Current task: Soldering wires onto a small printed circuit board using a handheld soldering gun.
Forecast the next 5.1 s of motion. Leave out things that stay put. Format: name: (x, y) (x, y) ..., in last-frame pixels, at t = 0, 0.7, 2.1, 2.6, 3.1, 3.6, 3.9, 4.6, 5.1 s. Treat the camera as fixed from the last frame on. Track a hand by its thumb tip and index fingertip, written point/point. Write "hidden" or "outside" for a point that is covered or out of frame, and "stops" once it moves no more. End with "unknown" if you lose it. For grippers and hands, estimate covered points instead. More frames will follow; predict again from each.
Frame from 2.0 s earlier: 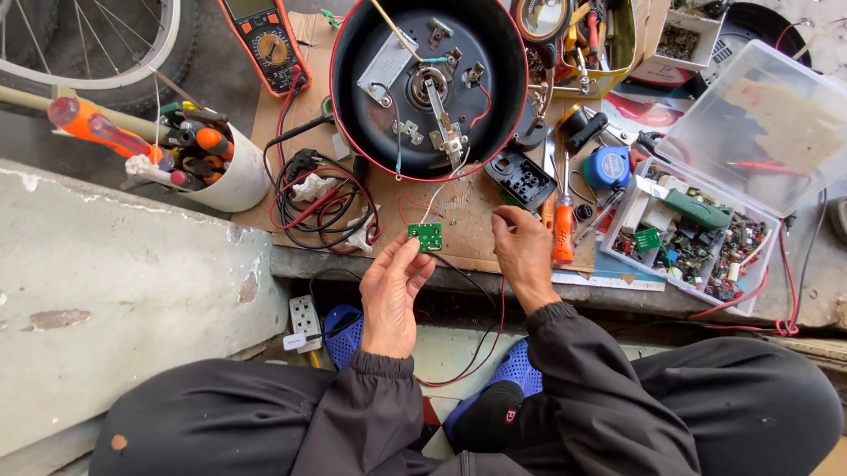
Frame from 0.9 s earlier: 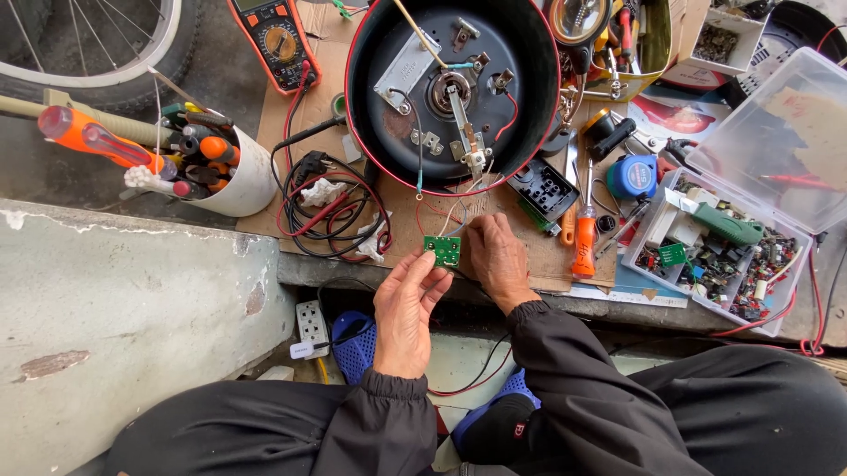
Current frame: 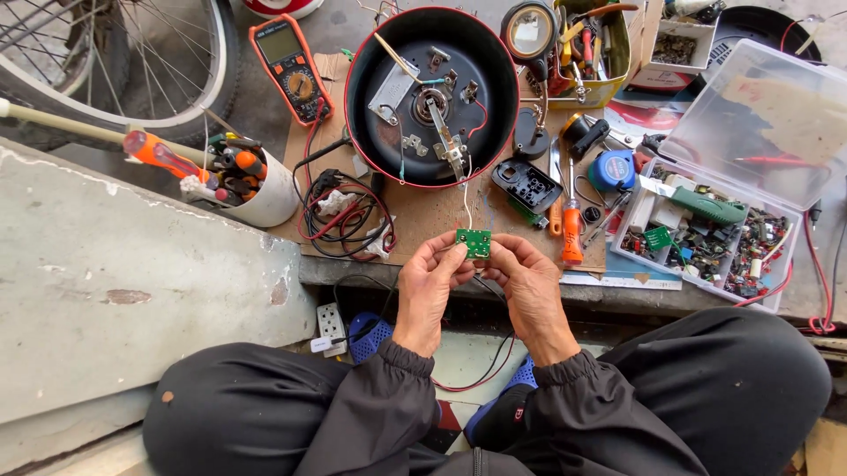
left hand: (464, 248)/(459, 235) (468, 252)/(455, 236) (479, 262)/(445, 227) (478, 261)/(438, 225) (464, 253)/(458, 237) (460, 251)/(462, 235) (461, 253)/(464, 236) (461, 250)/(468, 235) (453, 248)/(470, 243)

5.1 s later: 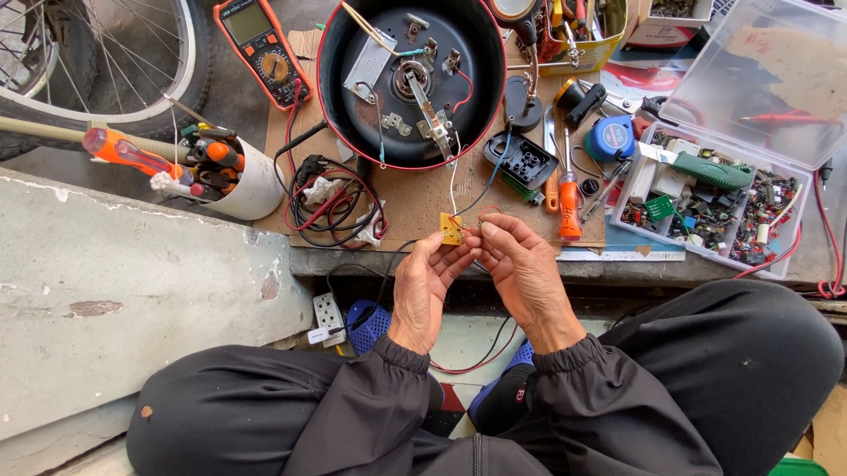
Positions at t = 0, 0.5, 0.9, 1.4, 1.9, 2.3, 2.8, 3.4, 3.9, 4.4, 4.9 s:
left hand: (439, 234)/(458, 228) (438, 234)/(441, 216) (439, 233)/(442, 215) (445, 233)/(451, 216) (449, 236)/(453, 217) (450, 234)/(456, 217) (447, 235)/(452, 218) (464, 242)/(445, 218) (445, 233)/(449, 223) (441, 232)/(452, 232) (439, 230)/(451, 231)

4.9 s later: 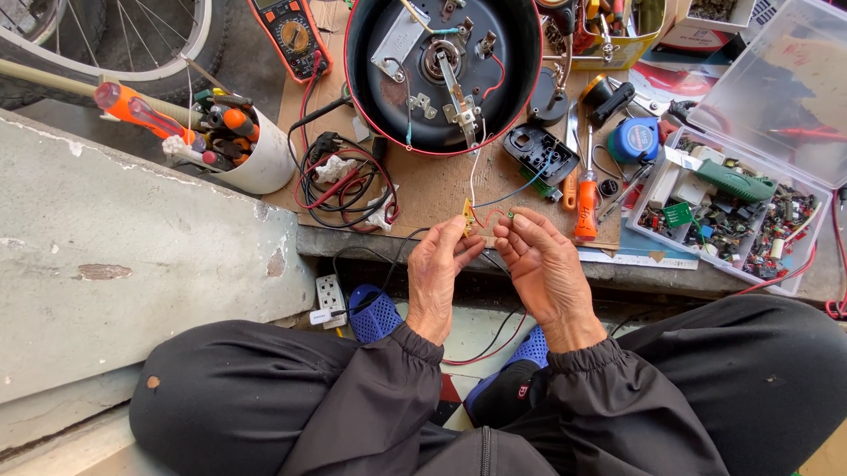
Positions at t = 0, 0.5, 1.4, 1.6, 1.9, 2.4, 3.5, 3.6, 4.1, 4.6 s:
small green and yellow circuit board with wires: (468, 217) (467, 217) (468, 217) (468, 217) (469, 218) (470, 218) (459, 192) stops
tiny green component with leads: (512, 216) (518, 215) (519, 215) (519, 215) (517, 213) (522, 211) (523, 228) (535, 227) (562, 233) (566, 244)
left hand: (460, 220)/(471, 222) (457, 219)/(469, 223) (458, 216)/(465, 217) (460, 216)/(466, 215) (461, 218)/(467, 215) (461, 219)/(465, 214) (522, 225)/(529, 221) (534, 231)/(536, 222) (562, 246)/(563, 231) (562, 253)/(564, 241)
right hand: (521, 222)/(518, 210) (527, 218)/(521, 208) (530, 217)/(523, 209) (528, 216)/(521, 207) (526, 217)/(524, 207) (532, 215)/(533, 203) (533, 232)/(540, 207) (542, 233)/(551, 207) (568, 240)/(577, 214) (581, 242)/(579, 218)

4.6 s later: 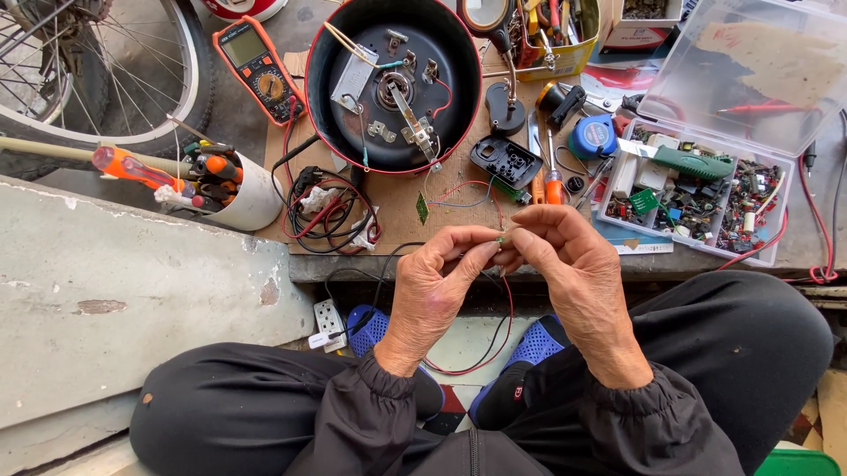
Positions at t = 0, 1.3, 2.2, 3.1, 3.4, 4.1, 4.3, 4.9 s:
right hand: (518, 236)/(516, 215) (499, 247)/(503, 233) (499, 250)/(498, 243) (502, 243)/(500, 246) (500, 246)/(499, 249) (506, 241)/(500, 245) stops

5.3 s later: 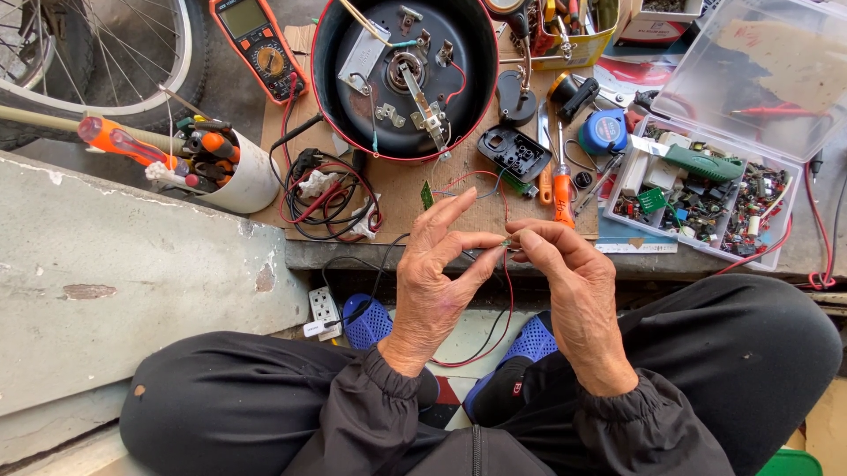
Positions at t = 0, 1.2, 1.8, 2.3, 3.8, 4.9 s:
small green and yellow circuit board with wires: (426, 196) (426, 196) (435, 195) (444, 207) (455, 215) (454, 211)
tiny green component with leads: (511, 242) (497, 238) (508, 227) (515, 225) (483, 216) (489, 188)
left hand: (505, 249)/(501, 239) (451, 236)/(444, 223) (455, 211)/(430, 174) (455, 215)/(446, 196) (450, 219)/(455, 201) (450, 223)/(457, 209)
right hand: (524, 237)/(514, 239) (505, 238)/(502, 236) (516, 224)/(511, 224) (525, 222)/(518, 222) (494, 215)/(489, 217) (500, 184)/(501, 189)

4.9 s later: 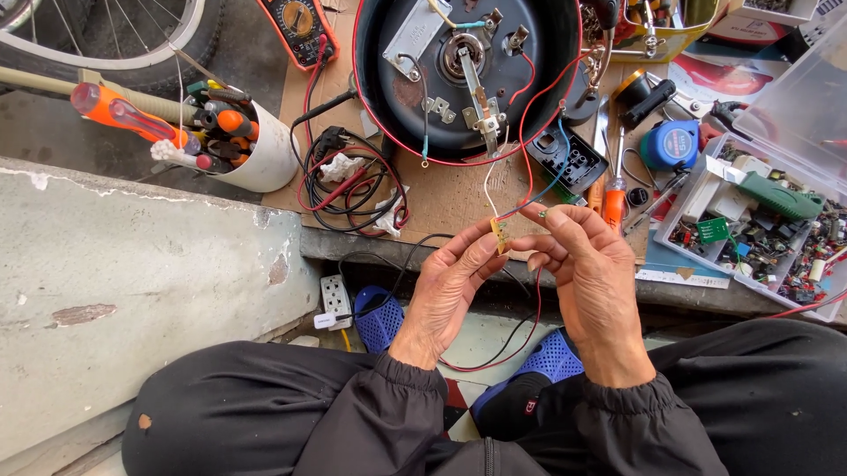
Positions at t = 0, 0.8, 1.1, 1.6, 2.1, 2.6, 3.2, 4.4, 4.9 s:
small green and yellow circuit board with wires: (499, 235) (500, 229) (494, 228) (486, 233) (481, 234) (477, 233) (477, 232) (470, 221) (473, 224)
tiny green component with leads: (543, 214) (539, 208) (537, 207) (522, 218) (512, 226) (508, 231) (508, 228) (517, 218) (521, 220)
left hand: (489, 243)/(494, 221) (487, 236)/(488, 214) (475, 229)/(486, 214) (463, 228)/(477, 214) (464, 226)/(471, 211) (463, 226)/(468, 211) (465, 229)/(469, 214) (454, 215)/(466, 205) (455, 217)/(468, 208)
right hand: (559, 214)/(556, 216) (553, 203)/(553, 209) (549, 201)/(549, 208) (534, 216)/(533, 220) (522, 223)/(519, 227) (519, 229)/(516, 232) (520, 228)/(517, 231) (534, 223)/(524, 221) (536, 225)/(527, 223)

